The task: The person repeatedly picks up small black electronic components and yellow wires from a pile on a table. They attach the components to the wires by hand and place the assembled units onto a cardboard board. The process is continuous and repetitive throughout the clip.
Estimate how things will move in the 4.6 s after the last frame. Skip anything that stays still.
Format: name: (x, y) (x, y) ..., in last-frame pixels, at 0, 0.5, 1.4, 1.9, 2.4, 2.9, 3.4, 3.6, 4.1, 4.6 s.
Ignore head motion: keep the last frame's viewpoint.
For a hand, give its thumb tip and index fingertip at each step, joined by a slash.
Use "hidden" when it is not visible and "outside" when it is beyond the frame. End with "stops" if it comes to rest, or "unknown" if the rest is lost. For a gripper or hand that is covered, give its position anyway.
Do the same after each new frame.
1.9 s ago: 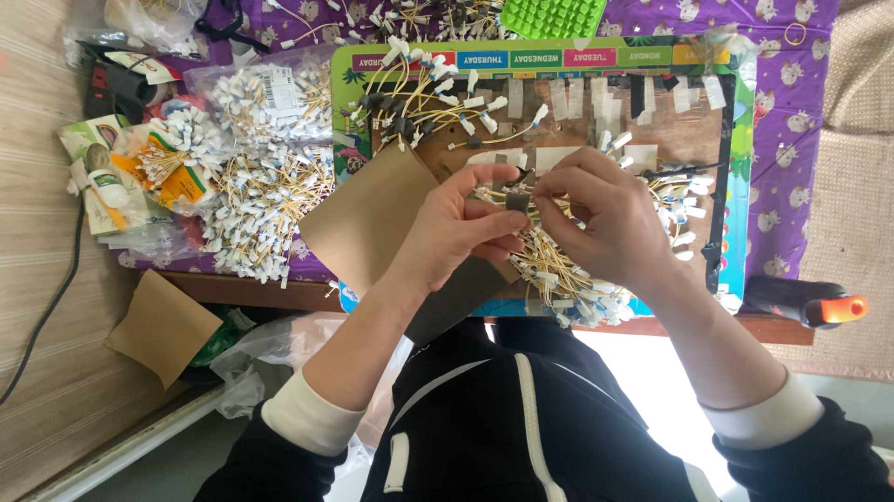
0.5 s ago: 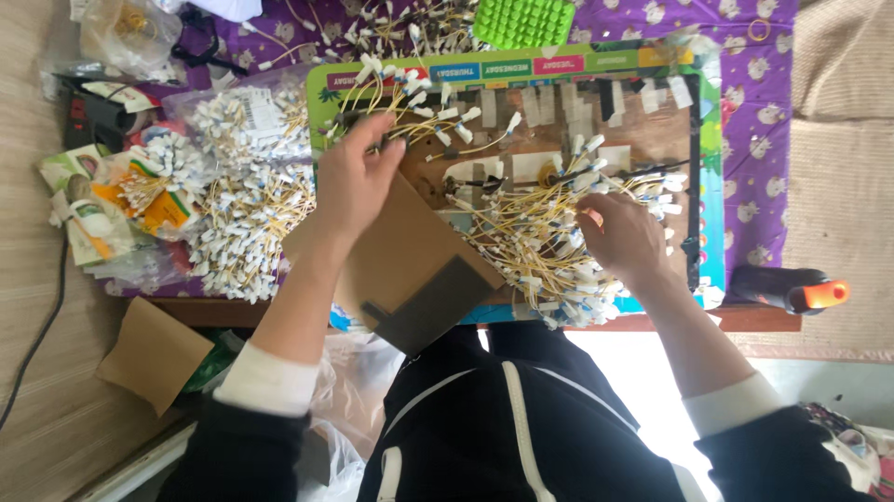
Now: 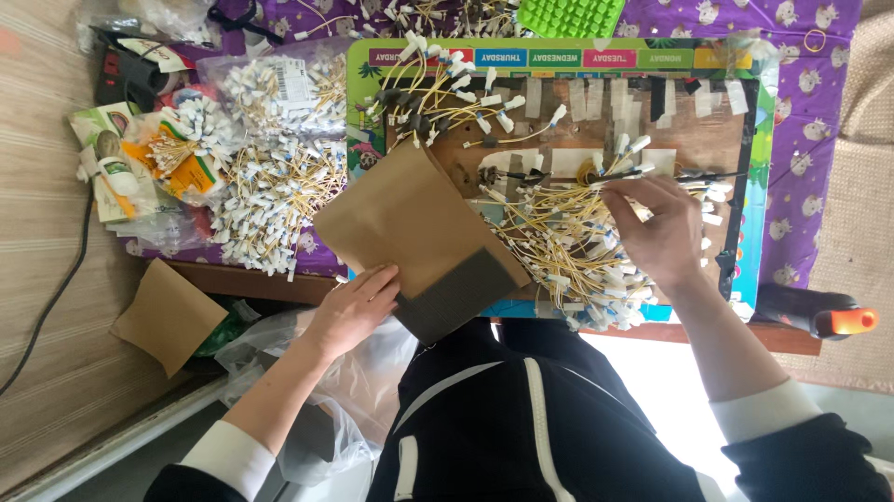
yellow wire with white connectors: hidden (504, 174) (501, 169) (511, 175) (514, 177) (528, 202) (532, 203) (535, 209) (483, 168) hidden
dark foam strip: (393, 308) (388, 315) (445, 226) (507, 186) (511, 189) (527, 209) (539, 195) (540, 207) hidden hidden
left hand: (390, 306)/(392, 287) (392, 325)/(386, 295) (454, 242)/(442, 235) (505, 199)/(500, 205) (499, 188)/(501, 211) (501, 184)/(531, 183) (490, 174)/(515, 156) (515, 207)/(529, 164) (503, 178)/(500, 168) (444, 223)/(447, 206)
right hand: (610, 193)/(609, 186) (505, 179)/(503, 171) (508, 185)/(504, 186) (529, 187)/(524, 160) (527, 181)/(530, 174) (554, 200)/(548, 191) (557, 211)/(559, 200) (557, 214)/(560, 212) (589, 193)/(581, 183) (604, 207)/(591, 204)

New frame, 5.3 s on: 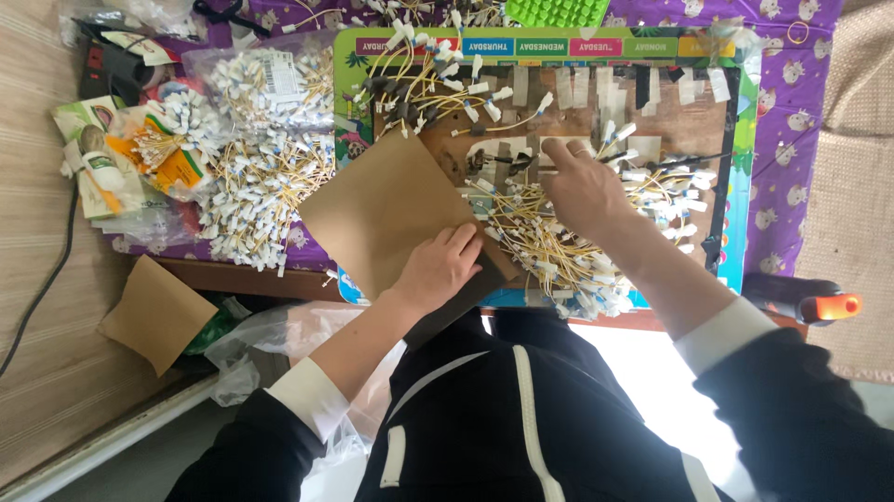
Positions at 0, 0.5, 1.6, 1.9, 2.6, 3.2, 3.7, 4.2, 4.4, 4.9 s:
yellow wire with white connectors: hidden (543, 184) (506, 171) (507, 169) (508, 166) (506, 166) (512, 166) (524, 188) (521, 184) (529, 196)
dark foam strip: hidden hidden (503, 185) (502, 180) (505, 174) (506, 175) (510, 178) (523, 195) (522, 184) (532, 194)
left hand: (477, 270)/(479, 241) (478, 275)/(473, 258) (492, 200)/(494, 191) (494, 191)/(495, 188) (500, 181)/(499, 185) (502, 181)/(499, 183) (494, 178)/(499, 203) (499, 170)/(522, 172) (522, 199)/(519, 164) (525, 212)/(534, 150)
right hand: (563, 189)/(544, 186) (557, 192)/(561, 186) (518, 179)/(512, 146) (520, 181)/(514, 150) (522, 179)/(517, 153) (522, 178)/(521, 162) (529, 167)/(529, 161) (549, 183)/(542, 174) (546, 187)/(548, 180) (551, 205)/(559, 210)

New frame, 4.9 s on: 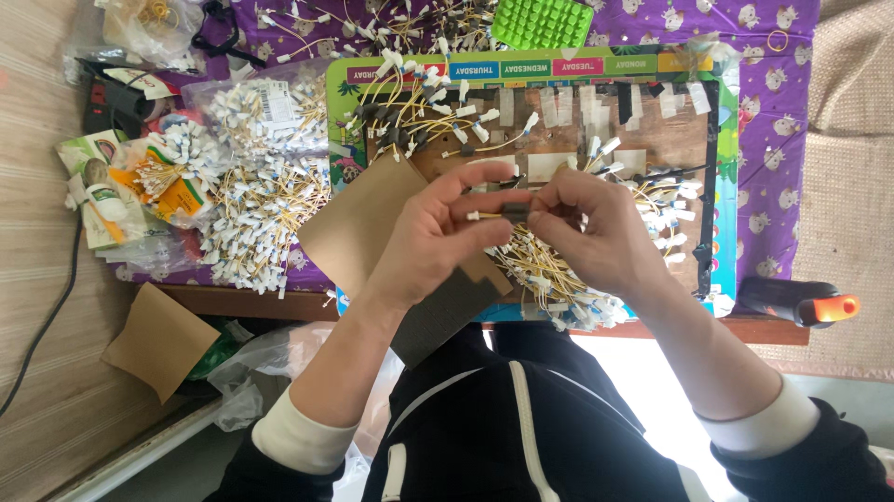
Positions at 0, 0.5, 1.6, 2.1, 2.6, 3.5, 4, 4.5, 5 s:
yellow wire with white connectors: (511, 213) (396, 127) hidden hidden hidden hidden hidden hidden hidden
yellow wire with white connectors: hidden hidden (493, 269) (487, 188) (495, 186) (503, 199) (505, 205) (515, 214) (386, 106)
dark foam strip: hidden hidden hidden (470, 266) (494, 199) (503, 182) (507, 200) (515, 214) hidden
left hand: (506, 229)/(512, 169) (417, 119)/(417, 110) (462, 305)/(458, 285) (478, 271)/(460, 264) (492, 215)/(489, 217) (429, 161)/(500, 188) (486, 186)/(497, 173) (516, 226)/(523, 180) (386, 115)/(380, 92)
right hand: (534, 221)/(543, 225) (535, 203)/(534, 187) (505, 245)/(493, 246) (490, 193)/(485, 180) (512, 196)/(506, 171) (528, 199)/(525, 192) (532, 210)/(532, 200) (533, 217)/(538, 221) (541, 221)/(526, 210)

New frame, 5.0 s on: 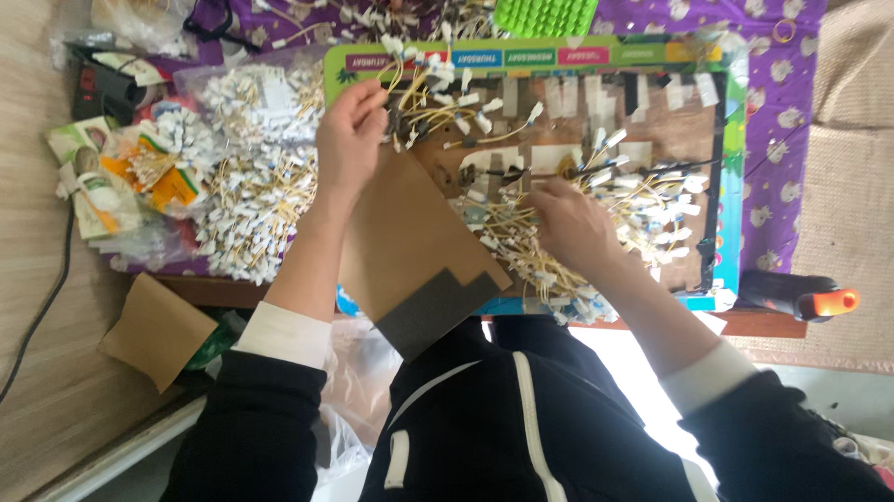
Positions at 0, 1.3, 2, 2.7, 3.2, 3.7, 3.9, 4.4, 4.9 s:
yellow wire with white connectors: hidden (479, 176) (494, 174) (497, 179) (509, 195) (508, 197) (516, 199) (460, 126) hidden
dark foam strip: hidden (446, 297) (492, 188) (495, 189) (509, 196) (511, 188) (516, 199) hidden hidden
left hand: (387, 104)/(381, 80) (444, 301)/(444, 278) (486, 206)/(481, 208) (491, 181)/(482, 198) (471, 163)/(513, 179) (474, 169)/(498, 152) (490, 194)/(504, 152) (476, 131)/(475, 119) (451, 261)/(452, 253)
right hand: (543, 214)/(528, 202) (481, 181)/(481, 177) (508, 187)/(505, 166) (511, 182)/(512, 174) (533, 197)/(528, 188) (538, 204)/(534, 196) (537, 209)/(537, 204) (583, 177)/(579, 174) (577, 196)/(577, 199)

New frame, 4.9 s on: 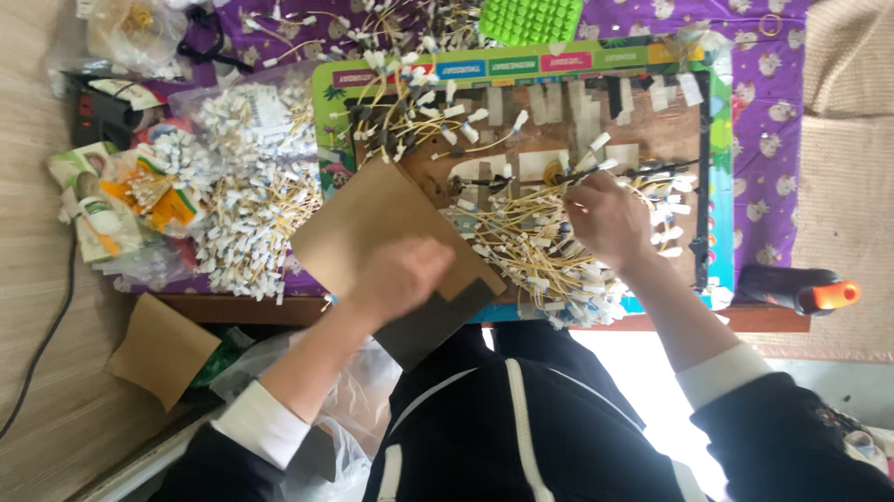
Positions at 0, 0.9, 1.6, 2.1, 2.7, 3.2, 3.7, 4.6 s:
yellow wire with white connectors: hidden (479, 183) (479, 180) (482, 179) (484, 200) (496, 210) (430, 131) hidden
dark foam strip: hidden (456, 270) (479, 190) (479, 185) (487, 196) (500, 210) hidden hidden
left hand: (444, 267)/(446, 259) (456, 288)/(439, 273) (475, 203)/(472, 209) (445, 189)/(490, 205) (481, 198)/(488, 168) (493, 231)/(499, 173) (452, 131)/(449, 122) (414, 318)/(413, 301)
right hand: (568, 198)/(568, 200) (489, 189)/(482, 177) (498, 192)/(486, 170) (502, 180)/(504, 176) (511, 205)/(510, 197) (523, 213)/(524, 220) (564, 157)/(558, 145) (579, 213)/(576, 211)

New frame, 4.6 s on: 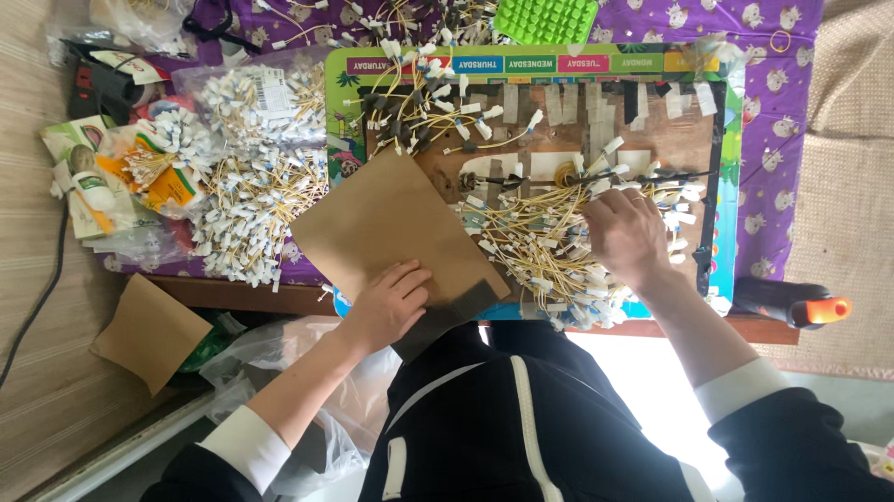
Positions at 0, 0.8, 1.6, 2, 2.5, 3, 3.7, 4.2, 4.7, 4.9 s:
yellow wire with white connectors: hidden (486, 169) (499, 181) (499, 179) (497, 179) (500, 178) (519, 165) (508, 203) (523, 207) (521, 214)
dark foam strip: hidden (446, 272) (492, 210) (498, 188) (495, 189) (497, 186) (512, 175) (513, 204) (526, 207) (524, 217)
left hand: (422, 312)/(421, 296) (447, 280)/(433, 267) (483, 226)/(480, 225) (492, 204)/(487, 208) (493, 201)/(486, 210) (495, 198)/(489, 208) (473, 195)/(511, 211) (517, 218)/(517, 181) (496, 206)/(512, 168) (507, 218)/(514, 175)
right hand: (592, 213)/(589, 211) (497, 176)/(494, 167) (517, 190)/(510, 170) (520, 191)/(514, 166) (518, 189)/(516, 173) (522, 187)/(516, 175) (537, 171)/(538, 167) (537, 201)/(544, 200) (544, 214)/(549, 215) (544, 218)/(547, 221)

